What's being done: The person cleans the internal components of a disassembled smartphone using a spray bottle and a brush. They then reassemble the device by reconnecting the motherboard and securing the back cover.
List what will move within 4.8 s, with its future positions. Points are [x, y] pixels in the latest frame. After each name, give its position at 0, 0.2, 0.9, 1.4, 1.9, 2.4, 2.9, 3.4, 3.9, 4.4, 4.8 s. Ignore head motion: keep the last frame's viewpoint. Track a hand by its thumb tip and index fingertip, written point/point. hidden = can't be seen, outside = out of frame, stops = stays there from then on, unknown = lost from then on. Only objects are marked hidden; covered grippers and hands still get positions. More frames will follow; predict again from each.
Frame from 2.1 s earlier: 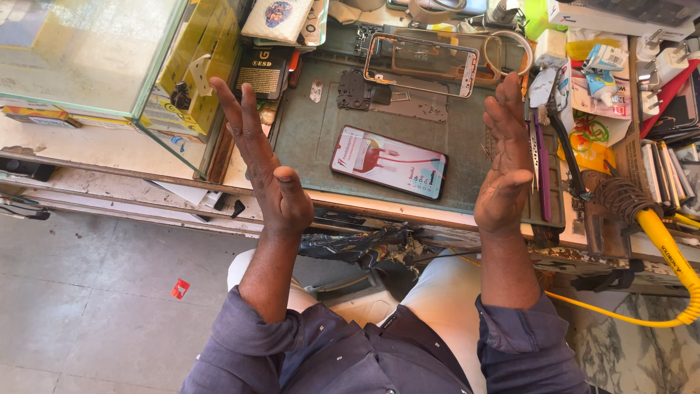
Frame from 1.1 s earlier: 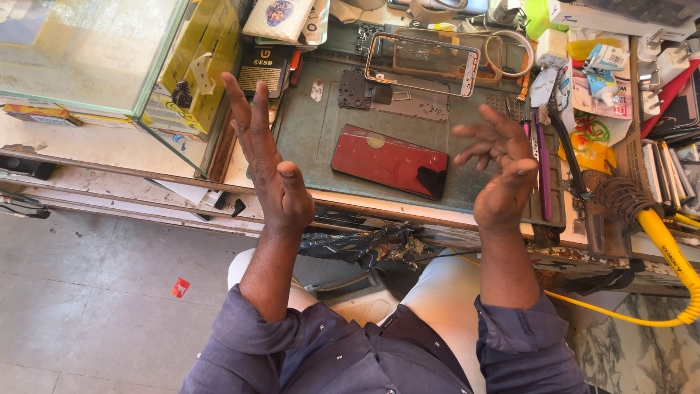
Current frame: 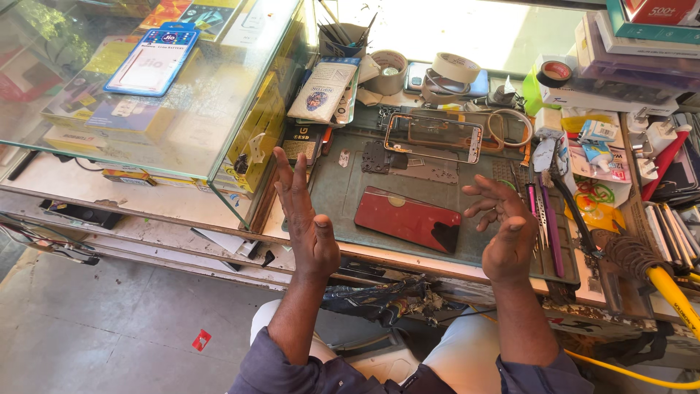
left hand: [319, 219]/[299, 155] [321, 219]/[300, 154] [322, 216]/[304, 156] [324, 218]/[304, 156] [325, 215]/[306, 156] [327, 212]/[311, 156] [337, 207]/[316, 155] [346, 208]/[322, 155] [345, 210]/[323, 158] [349, 207]/[326, 158] [354, 207]/[329, 160]
right hand: [519, 222]/[481, 179] [520, 223]/[481, 179] [519, 223]/[481, 180] [517, 223]/[482, 181] [515, 220]/[480, 182] [513, 219]/[478, 179] [506, 216]/[475, 181] [413, 239]/[428, 196] [412, 240]/[419, 189] [411, 238]/[420, 197] [410, 239]/[418, 201]

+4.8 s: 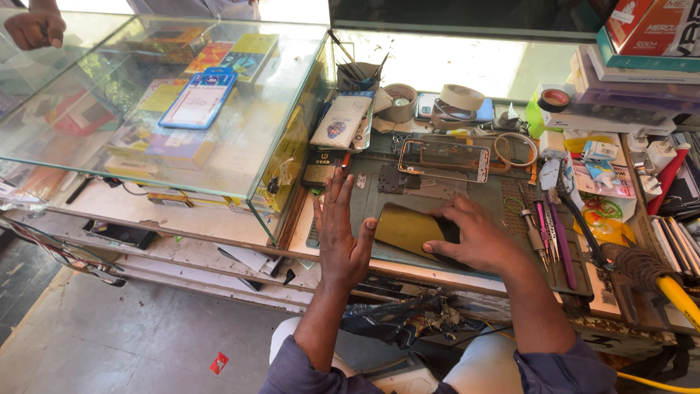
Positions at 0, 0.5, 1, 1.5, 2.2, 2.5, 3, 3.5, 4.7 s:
smartphone with open back: [419, 233] [428, 231] [428, 231] [428, 231] [430, 232] [437, 226] [404, 280] [412, 333] [423, 347]
blue phone motherboard: hidden hidden hidden hidden hidden hidden [388, 259] [407, 297] [425, 314]
left hand: [373, 217]/[350, 177] [389, 226]/[333, 175] [383, 227]/[331, 175] [386, 217]/[345, 170] [386, 215]/[359, 176] [374, 218]/[358, 183] [356, 281]/[381, 237] [368, 301]/[427, 303] [392, 316]/[444, 325]
right hand: [426, 250]/[432, 215] [460, 233]/[513, 180] [485, 227]/[543, 181] [481, 221]/[500, 187] [438, 245]/[444, 213] [449, 241]/[456, 223] [411, 328]/[415, 301] [426, 327]/[435, 312] [436, 340]/[441, 333]

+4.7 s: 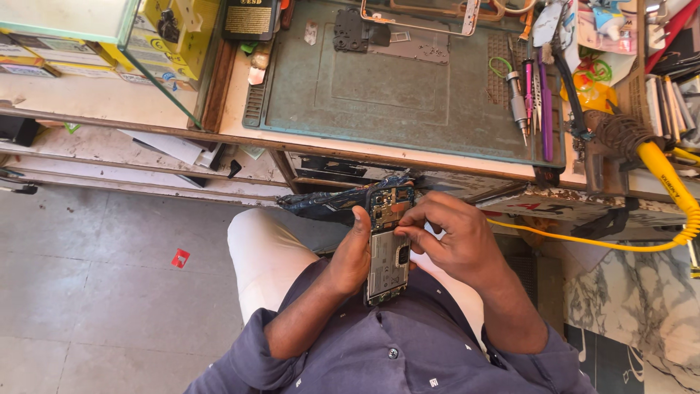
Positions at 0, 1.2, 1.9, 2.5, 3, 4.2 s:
left hand: [353, 212]/[410, 215] [352, 216]/[403, 213] [341, 205]/[408, 205] [384, 221]/[391, 209] [384, 221]/[392, 207] [391, 225]/[413, 216]
right hand: [403, 233]/[408, 225] [393, 236]/[402, 222] [408, 232]/[411, 203] [400, 244]/[399, 227] [401, 239]/[402, 216] [429, 213]/[420, 201]

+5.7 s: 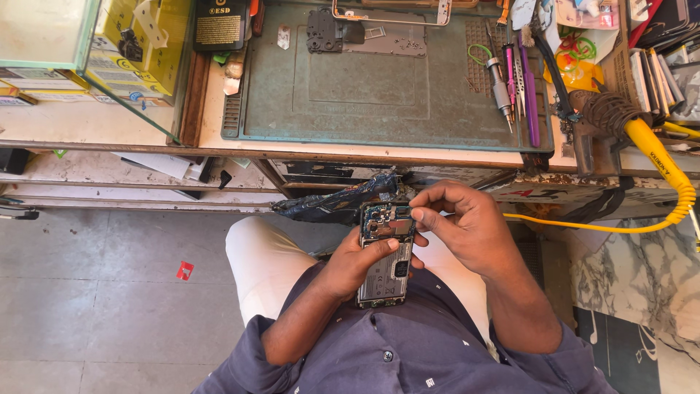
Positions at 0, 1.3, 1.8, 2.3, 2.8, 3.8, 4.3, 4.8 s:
smartphone with open back: [385, 254] [365, 240] [364, 239] [364, 245] [371, 247] [392, 259] stops
blue phone motherboard: [387, 222] [377, 245] [375, 245] [373, 252] [377, 255] [395, 267] stops
thin metal-handled brush: [521, 82] [521, 82] [521, 82] [521, 82] [521, 82] hidden hidden [556, 47]
left hand: [394, 240]/[413, 222] [309, 201]/[374, 181] [305, 200]/[376, 180] [301, 202]/[378, 185] [313, 203]/[389, 189] [341, 208]/[420, 208] [336, 209]/[412, 206] [345, 207]/[418, 207]
right hand: [417, 216]/[417, 207] [401, 256]/[408, 253] [399, 259]/[402, 254] [420, 242]/[425, 235] [517, 137]/[524, 129] [517, 68]/[514, 64] [505, 61]/[517, 56] outside

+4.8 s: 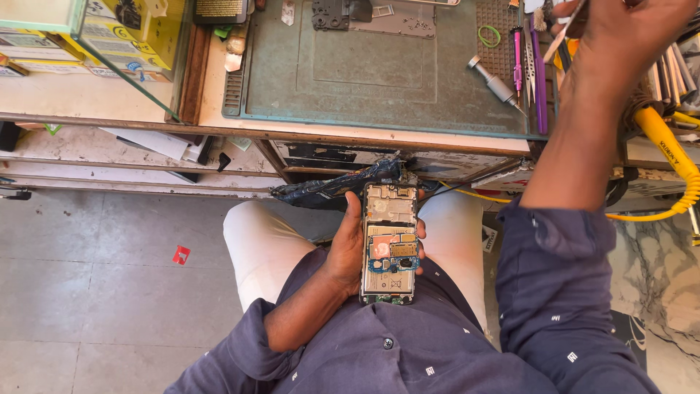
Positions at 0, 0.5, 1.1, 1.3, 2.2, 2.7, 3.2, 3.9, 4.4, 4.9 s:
smartphone with open back: [388, 243] [391, 243] [396, 245] [395, 244] [396, 246] [389, 245] [391, 238] [382, 214] [391, 172] [395, 147]
blue phone motherboard: [393, 252] [394, 251] [398, 251] [397, 251] [397, 254] [390, 252] [391, 243] [385, 222] [400, 178] [406, 156]
thin metal-handled brush: [567, 31] [517, 145] [477, 196] [475, 203] [461, 210] [637, 243] hidden hidden hidden hidden
clear spray bottle: hidden hidden hidden hidden hidden hidden hidden hidden [483, 266] [453, 279]
left hand: [344, 192]/[419, 194] [347, 192]/[422, 195] [349, 194]/[426, 213] [351, 195]/[426, 212] [358, 197]/[426, 215] [343, 194]/[416, 207] [344, 187]/[415, 195] [330, 170]/[406, 169] [332, 146]/[409, 133] [342, 131]/[413, 111]
right hand: outside [514, 147]/[511, 135] [445, 207]/[447, 195] [437, 212]/[434, 200] [425, 218]/[426, 211] [636, 215]/[608, 198] outside [630, 96]/outside [461, 290]/[508, 168] [449, 291]/[459, 158]

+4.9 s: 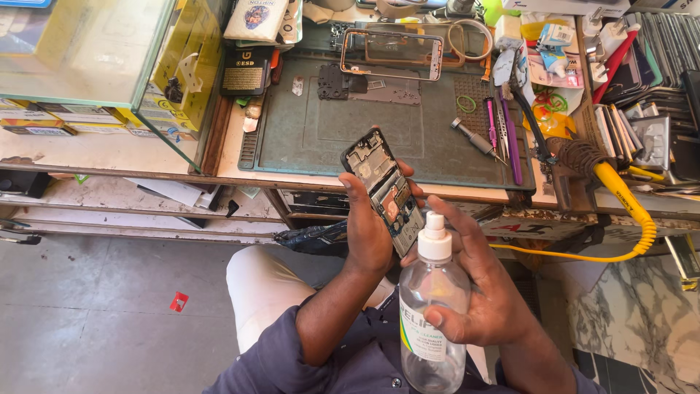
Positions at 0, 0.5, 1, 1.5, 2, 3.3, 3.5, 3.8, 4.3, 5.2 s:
smartphone with open back: [384, 194] [382, 188] [383, 189] [383, 191] [382, 194] [386, 227] [387, 241] [381, 261] [382, 276] [392, 303]
blue phone motherboard: [394, 201] [394, 203] [396, 203] [396, 204] [394, 206] [392, 235] [390, 248] [384, 267] [383, 281] [392, 309]
clear spray bottle: [434, 306] [419, 305] [417, 306] [418, 306] [423, 306] outside outside hidden hidden hidden
left hand: [339, 180]/[399, 164] [338, 191]/[394, 159] [339, 195]/[372, 139] [339, 196]/[375, 142] [339, 201]/[375, 145] [329, 192]/[392, 159] [331, 197]/[399, 171] [329, 213]/[397, 196] [341, 216]/[414, 222] [356, 239]/[427, 269]
right hand: [430, 316]/[436, 202] [392, 305]/[419, 207] [392, 307]/[408, 213] [389, 306]/[414, 206] [395, 302]/[424, 200] outside outside outside [580, 129]/[588, 110] [428, 279]/[424, 272]

